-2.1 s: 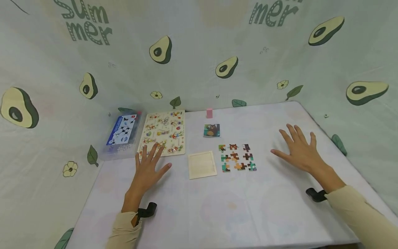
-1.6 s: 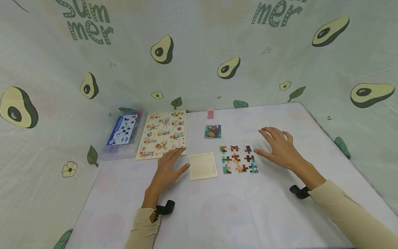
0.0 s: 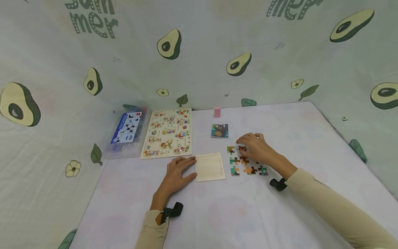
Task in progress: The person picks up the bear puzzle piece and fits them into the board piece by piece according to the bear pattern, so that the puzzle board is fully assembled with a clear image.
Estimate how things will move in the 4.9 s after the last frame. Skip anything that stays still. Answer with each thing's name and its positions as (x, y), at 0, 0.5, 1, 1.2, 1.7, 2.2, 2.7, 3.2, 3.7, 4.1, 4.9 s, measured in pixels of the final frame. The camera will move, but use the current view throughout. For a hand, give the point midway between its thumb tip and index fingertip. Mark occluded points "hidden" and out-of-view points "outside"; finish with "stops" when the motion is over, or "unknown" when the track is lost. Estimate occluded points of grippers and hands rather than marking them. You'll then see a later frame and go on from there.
green corner puzzle piece: (231, 149) (231, 149) (230, 149) (230, 149) (229, 147) (228, 147) (225, 149) (219, 151) (216, 153) (212, 155) (206, 157)
right hand: (240, 149) (235, 150) (233, 151) (233, 150) (233, 148) (231, 149) (228, 151) (223, 154) (219, 157) (215, 157) (209, 159)

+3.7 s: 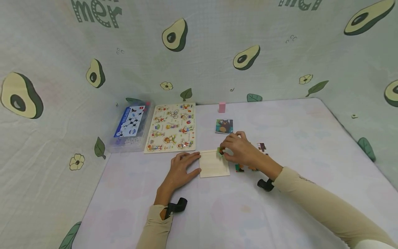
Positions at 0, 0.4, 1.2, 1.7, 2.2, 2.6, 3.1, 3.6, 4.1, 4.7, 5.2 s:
green corner puzzle piece: (221, 150) (217, 152) (211, 154) (208, 155) (205, 155) stops
right hand: (224, 153) (220, 154) (214, 156) (210, 157) (208, 158) (208, 157) (226, 148) (245, 147) (251, 146) stops

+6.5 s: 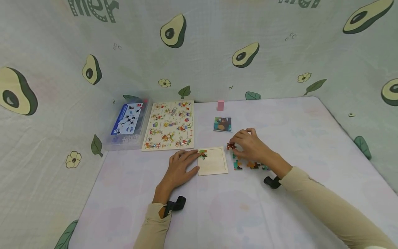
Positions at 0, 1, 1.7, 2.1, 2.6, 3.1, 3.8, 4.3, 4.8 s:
brown bear face puzzle piece: (231, 146) (221, 148) (215, 151) (212, 151) stops
right hand: (233, 149) (224, 151) (217, 154) (215, 154) (213, 154) (213, 155) (224, 153) (250, 146) (262, 144)

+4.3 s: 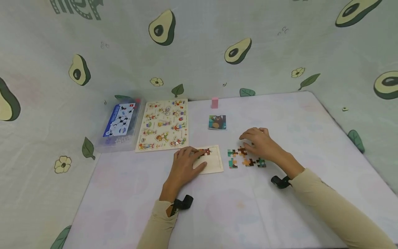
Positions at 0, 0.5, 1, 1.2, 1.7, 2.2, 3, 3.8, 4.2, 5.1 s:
dark purple corner puzzle piece: (254, 141) (254, 141) (255, 142) (255, 141) (253, 139) (250, 139) (241, 141) (229, 145) (224, 146) (216, 148)
right hand: (244, 144) (257, 141) (258, 143) (258, 143) (257, 140) (253, 140) (244, 142) (232, 147) (226, 148) (217, 150)

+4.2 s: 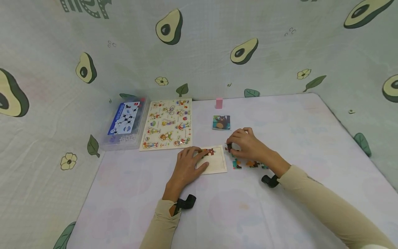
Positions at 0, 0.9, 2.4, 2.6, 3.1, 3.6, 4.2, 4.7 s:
dark purple corner puzzle piece: (229, 147) (220, 149) stops
teal and brown edge puzzle piece: (236, 153) (236, 153) (236, 153) (236, 153) (236, 153) (236, 153) (234, 150) (226, 152)
right hand: (231, 149) (222, 151) (222, 153) (231, 149) (242, 154) (239, 156) (237, 153) (229, 154)

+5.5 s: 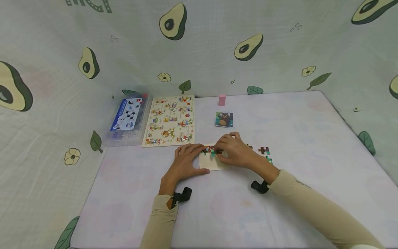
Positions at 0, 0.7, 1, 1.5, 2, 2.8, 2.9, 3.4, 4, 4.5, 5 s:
teal and brown edge puzzle piece: (215, 152) (209, 154) (207, 155) stops
orange and brown center puzzle piece: (250, 147) (250, 147) (250, 147) (250, 147) (250, 147) (250, 147) (250, 147) (249, 148) (247, 147) (240, 146) (234, 148)
right hand: (217, 155) (211, 157) (210, 157) (208, 158) (214, 154) (252, 149) (253, 150) (253, 151) (251, 148) (244, 149) (236, 151)

